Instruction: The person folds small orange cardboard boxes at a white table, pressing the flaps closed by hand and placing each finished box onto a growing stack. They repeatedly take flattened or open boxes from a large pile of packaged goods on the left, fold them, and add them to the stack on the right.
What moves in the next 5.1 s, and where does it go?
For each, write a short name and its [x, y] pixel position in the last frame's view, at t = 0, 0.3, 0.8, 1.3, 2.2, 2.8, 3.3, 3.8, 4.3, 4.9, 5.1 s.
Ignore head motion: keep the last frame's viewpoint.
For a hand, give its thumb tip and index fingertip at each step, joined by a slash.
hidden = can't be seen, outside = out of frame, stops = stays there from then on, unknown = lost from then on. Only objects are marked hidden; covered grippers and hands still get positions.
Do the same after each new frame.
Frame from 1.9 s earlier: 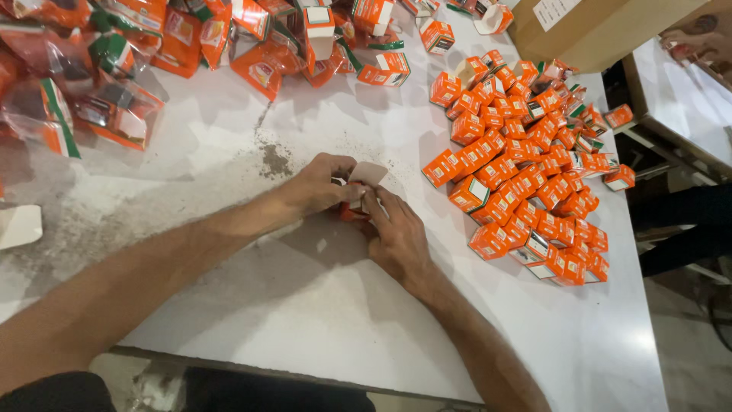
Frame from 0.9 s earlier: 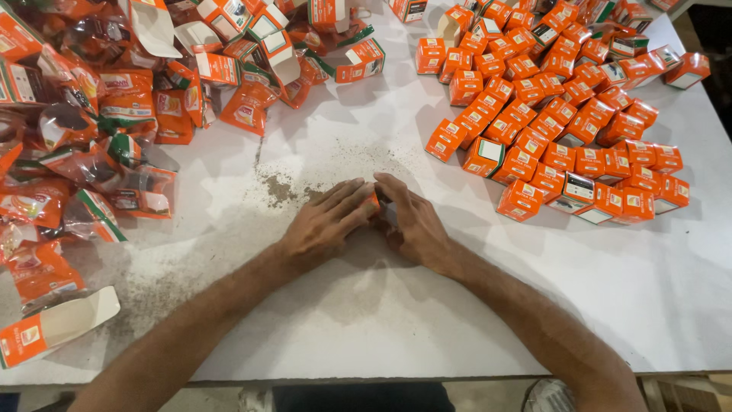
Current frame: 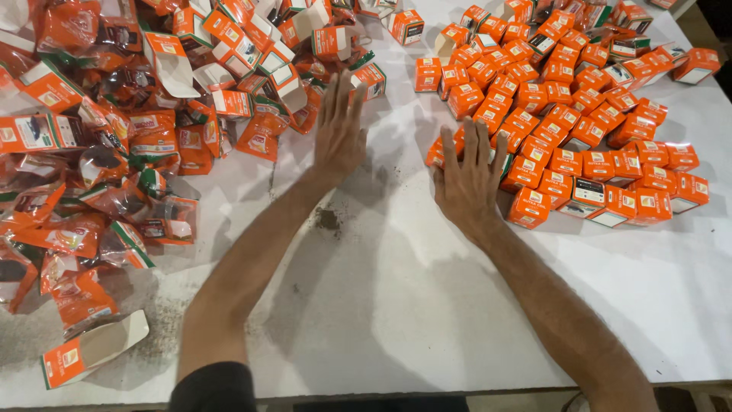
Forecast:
small orange cardboard box: [444, 149] [448, 168] stops
small orange cardboard box: [366, 80] [389, 101] [394, 254] [379, 224] [383, 226] [369, 220] [370, 222] [378, 218] [383, 222] [431, 173] [438, 170]
small orange cardboard box: [287, 87] [287, 87] [287, 87] [287, 87] [287, 87] [287, 87] [287, 87] [287, 87] [287, 87] [293, 92] [404, 217]
orange plastic packet: [262, 133] [262, 133] [265, 175] [317, 205] [382, 231] [368, 225] hidden hidden hidden hidden hidden
left hand: [366, 124]/[365, 74] [387, 110]/[386, 97] [324, 186]/[309, 174] [324, 203]/[315, 181] [383, 218]/[383, 206] [372, 219]/[365, 215] [367, 213]/[369, 214] [378, 236]/[380, 216] [383, 252]/[386, 232] [284, 92]/[289, 86] [384, 201]/[389, 193]
right hand: [434, 168]/[450, 129] [427, 192]/[437, 158] [386, 281]/[392, 237] [384, 246]/[383, 205] [387, 254]/[388, 213] [383, 248]/[388, 205] [387, 246]/[379, 217] [391, 241]/[396, 218] [390, 250]/[389, 198] [403, 209]/[418, 168] [407, 220]/[411, 173]

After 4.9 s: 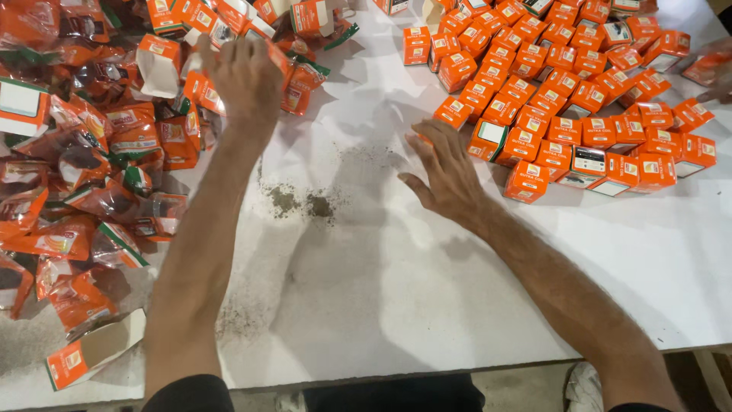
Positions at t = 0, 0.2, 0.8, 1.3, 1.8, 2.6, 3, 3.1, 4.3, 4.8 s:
small orange cardboard box: [272, 59] [398, 184] [367, 205] [369, 207] [377, 207] [372, 191] [364, 192] [363, 193] [367, 201] [368, 199]
orange plastic packet: [276, 73] [276, 73] [295, 99] [272, 157] [355, 192] [374, 197] [365, 189] [362, 189] hidden hidden
left hand: [262, 59]/[267, 52] [376, 169]/[380, 160] [337, 120]/[334, 103] [306, 173]/[298, 145] [366, 218]/[360, 212] [373, 207]/[370, 189] [364, 189]/[348, 163] [363, 191]/[360, 175] [366, 210]/[366, 198] [355, 229]/[368, 210]
right hand: [397, 176]/[409, 131] [401, 187]/[403, 137] [369, 224]/[367, 185] [371, 231]/[369, 193] [380, 219]/[378, 189] [377, 226]/[376, 175] [379, 220]/[382, 168] [375, 217]/[382, 175] [381, 217]/[389, 187] [375, 222]/[373, 172]

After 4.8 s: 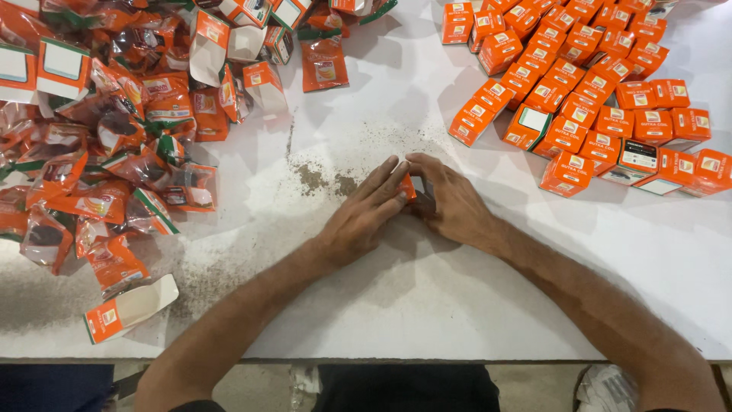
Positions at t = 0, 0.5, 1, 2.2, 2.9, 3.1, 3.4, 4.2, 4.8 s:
small orange cardboard box: [405, 185] [464, 129] [471, 99] [457, 120] stops
small orange cardboard box: [350, 6] [350, 6] outside [415, 159] [410, 175] [411, 165] [408, 174] [401, 163] [403, 166]
orange plastic packet: [324, 61] [324, 61] [324, 61] [324, 107] [398, 156] [406, 169] [411, 177] [404, 170] hidden
left hand: [389, 215]/[404, 197] [337, 106]/[329, 79] [367, 6]/outside [349, 124]/[326, 89] [421, 191]/[425, 172] [427, 184]/[418, 155] [411, 189]/[411, 166] [402, 160]/[394, 155] [392, 158]/[394, 159]
right hand: [409, 210]/[413, 158] [444, 148]/[461, 102] [438, 147]/[446, 107] [412, 179]/[424, 136] [416, 197]/[412, 169] [417, 198]/[414, 168] [414, 198]/[412, 162] [408, 194]/[416, 148] [416, 191]/[409, 163]

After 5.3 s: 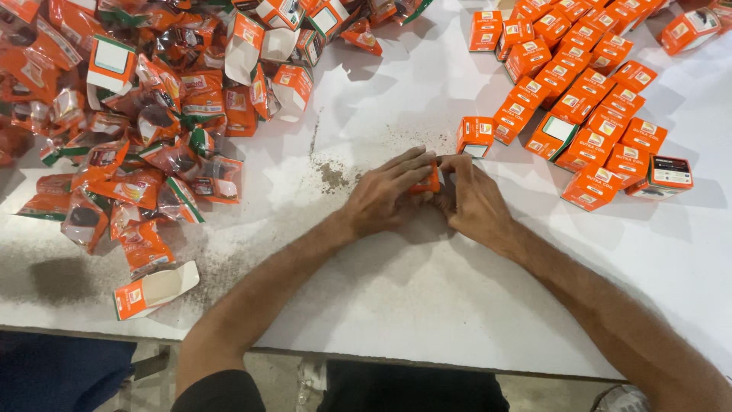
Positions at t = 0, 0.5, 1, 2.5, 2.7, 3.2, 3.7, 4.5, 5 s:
small orange cardboard box: [427, 180] [430, 174] [456, 146] [456, 105] stops
small orange cardboard box: [292, 90] [292, 90] [292, 90] [412, 183] [415, 181] [413, 171] [404, 176] [417, 180] [419, 179]
orange plastic packet: [262, 93] [262, 93] [262, 93] [369, 156] [419, 187] [414, 173] [406, 181] hidden hidden
left hand: [426, 196]/[431, 168] [416, 193]/[422, 183] [385, 157]/[382, 134] [379, 158]/[361, 135] [409, 194]/[406, 187] [414, 185]/[413, 168] [409, 168]/[415, 163] [409, 178]/[417, 156] [411, 193]/[412, 181]
right hand: [430, 195]/[448, 165] [430, 198]/[446, 161] [453, 165]/[465, 126] [421, 203]/[425, 178] [432, 199]/[421, 170] [435, 199]/[425, 164] [424, 202]/[426, 161] [430, 204]/[429, 174] [427, 198]/[427, 157]

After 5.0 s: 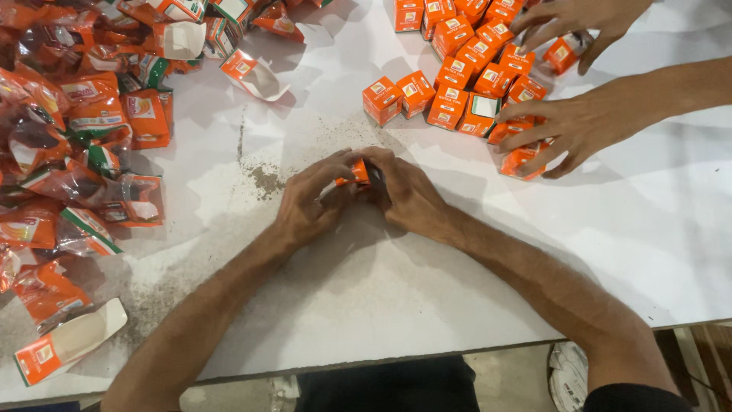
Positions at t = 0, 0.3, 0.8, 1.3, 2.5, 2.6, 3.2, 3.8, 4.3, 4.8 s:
small orange cardboard box: [359, 174] [359, 177] [455, 87] [451, 101] stops
small orange cardboard box: [253, 74] [253, 74] [245, 69] [376, 146] [365, 156] [366, 157] [358, 163] [359, 162] [362, 167] [369, 166]
orange plastic packet: [278, 22] [278, 22] [278, 22] [285, 18] [373, 175] [378, 169] [363, 165] [356, 166] hidden hidden
left hand: [353, 190]/[352, 177] [353, 201]/[357, 187] [259, 66]/[211, 37] [314, 25]/outside [367, 188]/[375, 166] [368, 185]/[374, 163] [362, 161]/[361, 155] [343, 156]/[355, 156] [357, 161]/[365, 142] [368, 179]/[365, 166]
right hand: [371, 193]/[364, 150] [368, 202]/[358, 149] [427, 119]/[430, 77] [375, 165]/[383, 114] [382, 189]/[376, 161] [379, 191]/[377, 159] [383, 190]/[374, 148] [387, 186]/[372, 159] [383, 188]/[374, 162] [388, 180]/[385, 153]

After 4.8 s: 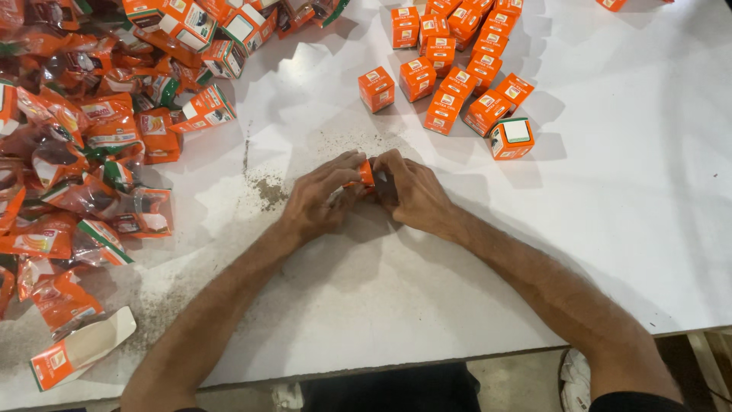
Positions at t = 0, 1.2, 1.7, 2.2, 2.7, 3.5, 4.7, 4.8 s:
small orange cardboard box: [365, 176] [413, 103] stops
small orange cardboard box: [206, 109] [363, 171] [350, 179] [352, 180] [354, 182] [355, 182] [350, 182] [348, 182]
orange plastic packet: [158, 135] [158, 135] [158, 135] [222, 134] [280, 146] stops
orange plastic packet: hidden hidden [155, 172] [155, 172] [226, 115] [362, 188] [349, 188] [345, 187]
left hand: [362, 189]/[359, 177] [243, 132]/[254, 87] [238, 151]/[230, 132] [231, 154]/[216, 119] [258, 131]/[233, 92] [355, 183]/[354, 173] [343, 174]/[343, 173] [345, 176]/[343, 173]
right hand: [383, 190]/[379, 164] [359, 200]/[368, 142] [351, 206]/[348, 154] [355, 207]/[352, 155] [366, 206]/[362, 166] stops

